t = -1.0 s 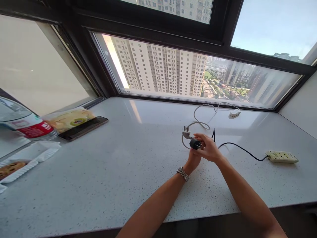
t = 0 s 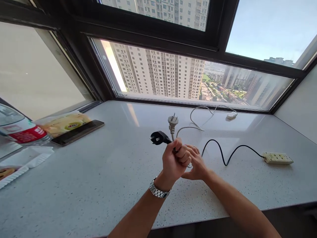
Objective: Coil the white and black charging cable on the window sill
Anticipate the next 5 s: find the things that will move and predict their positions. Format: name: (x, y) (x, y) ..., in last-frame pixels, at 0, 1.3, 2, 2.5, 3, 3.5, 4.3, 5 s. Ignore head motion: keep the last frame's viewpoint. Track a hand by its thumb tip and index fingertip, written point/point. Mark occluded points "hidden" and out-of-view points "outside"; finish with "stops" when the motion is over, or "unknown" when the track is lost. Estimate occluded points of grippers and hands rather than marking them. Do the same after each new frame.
white and black cables with plugs: (187, 153) (159, 154) (172, 161) (191, 138) (191, 135) (193, 138) (196, 149) (203, 150)
left hand: (178, 139)/(174, 151) (63, 145)/(74, 160) (117, 149)/(113, 167) (175, 171)/(161, 176) (198, 162)/(195, 164) (198, 133)/(196, 136) (206, 146)/(204, 149) (171, 135)/(175, 139)
right hand: (178, 173)/(178, 154) (212, 139)/(212, 144) (205, 146)/(212, 151) (209, 142)/(213, 150) (210, 142)/(209, 149) (200, 148)/(200, 155) (202, 145)/(198, 147) (227, 136)/(229, 140)

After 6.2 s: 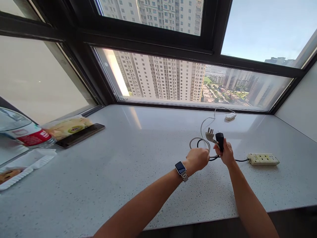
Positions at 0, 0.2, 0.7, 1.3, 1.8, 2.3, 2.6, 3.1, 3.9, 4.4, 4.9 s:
white and black cables with plugs: (207, 147) (206, 149) (210, 151) (210, 156) (206, 151) (209, 159) (209, 159) (206, 157) (207, 149) (206, 153) (204, 160)
left hand: (210, 157)/(205, 157) (212, 157)/(210, 159) (206, 147)/(209, 149) (209, 152)/(209, 152) (199, 142)/(198, 143) (208, 147)/(207, 147) (207, 146)/(209, 157) (207, 146)/(207, 144) (196, 140)/(195, 141) (186, 139)/(189, 145) (206, 154)/(207, 157)
right hand: (225, 138)/(216, 149) (216, 140)/(218, 151) (213, 143)/(216, 150) (216, 145)/(219, 152) (208, 148)/(211, 149) (206, 150)/(210, 152) (210, 142)/(211, 151) (206, 143)/(204, 150) (217, 138)/(219, 142) (216, 138)/(214, 145) (205, 144)/(201, 141)

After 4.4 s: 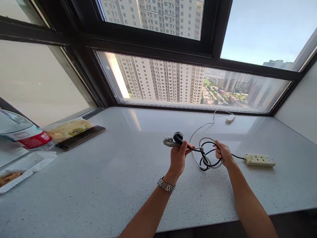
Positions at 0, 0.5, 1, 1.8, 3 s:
white and black cables with plugs: (207, 155) (205, 162) (203, 157) (196, 160) (166, 189)
cream power strip: (260, 161) (260, 161) (260, 161) (260, 161) (164, 126)
left hand: (187, 141)/(189, 147) (207, 155)/(207, 159) (168, 151)/(173, 153) (163, 134)/(162, 143) (167, 181)/(163, 182)
right hand: (216, 140)/(215, 147) (205, 146)/(201, 143) (209, 149)/(207, 150) (226, 148)/(228, 145) (165, 131)/(171, 128)

